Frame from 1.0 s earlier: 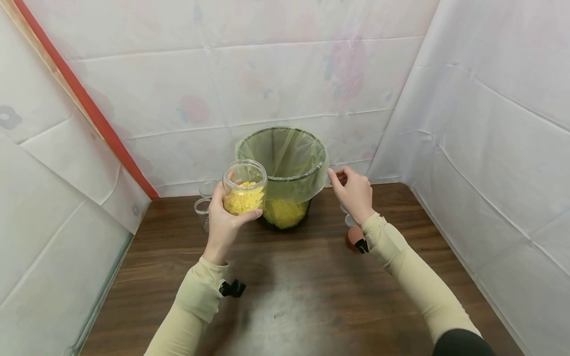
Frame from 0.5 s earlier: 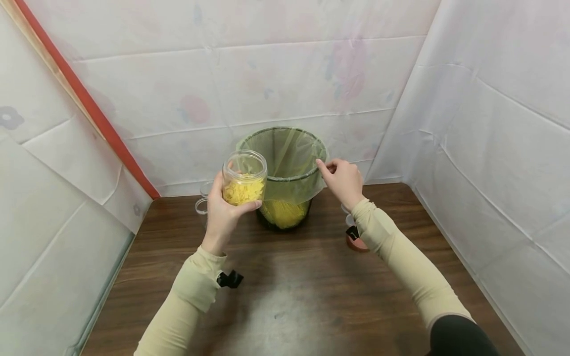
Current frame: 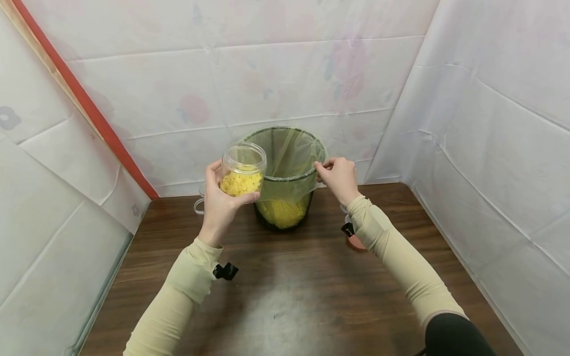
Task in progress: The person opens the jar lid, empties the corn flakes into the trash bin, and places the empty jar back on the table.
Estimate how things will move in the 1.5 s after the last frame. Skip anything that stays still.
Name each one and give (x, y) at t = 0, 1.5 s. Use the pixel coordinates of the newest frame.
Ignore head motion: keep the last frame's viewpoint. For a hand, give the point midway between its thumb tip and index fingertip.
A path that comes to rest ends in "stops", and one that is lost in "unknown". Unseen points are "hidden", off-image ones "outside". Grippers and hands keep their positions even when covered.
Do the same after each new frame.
wide clear plastic jar: (243, 170) (244, 156)
left hand: (235, 177) (232, 160)

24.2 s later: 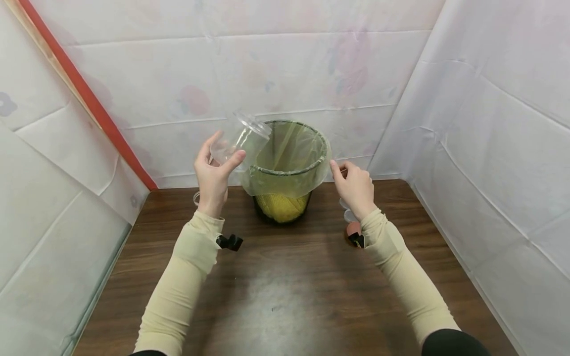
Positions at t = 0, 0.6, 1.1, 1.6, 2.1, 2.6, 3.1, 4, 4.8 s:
wide clear plastic jar: (240, 141) (232, 157) (224, 167) (221, 177) (218, 189) (216, 203) (215, 212) (206, 224) (200, 226)
left hand: (224, 141) (219, 159) (215, 168) (213, 180) (211, 191) (209, 205) (209, 214) (198, 226) (191, 229)
right hand: (325, 168) (326, 177) (325, 185) (323, 194) (325, 205) (326, 215) (322, 226) (324, 228) (334, 228)

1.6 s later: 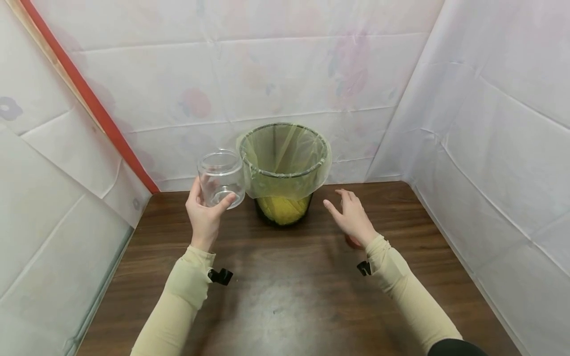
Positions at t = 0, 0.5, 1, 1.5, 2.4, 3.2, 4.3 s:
wide clear plastic jar: (222, 179) (220, 191) (217, 205) (217, 215) (207, 226) (202, 228) (201, 230)
left hand: (214, 182) (213, 194) (210, 207) (210, 216) (200, 229) (193, 231) (192, 233)
right hand: (324, 196) (326, 207) (327, 217) (323, 227) (325, 230) (335, 229) (343, 230)

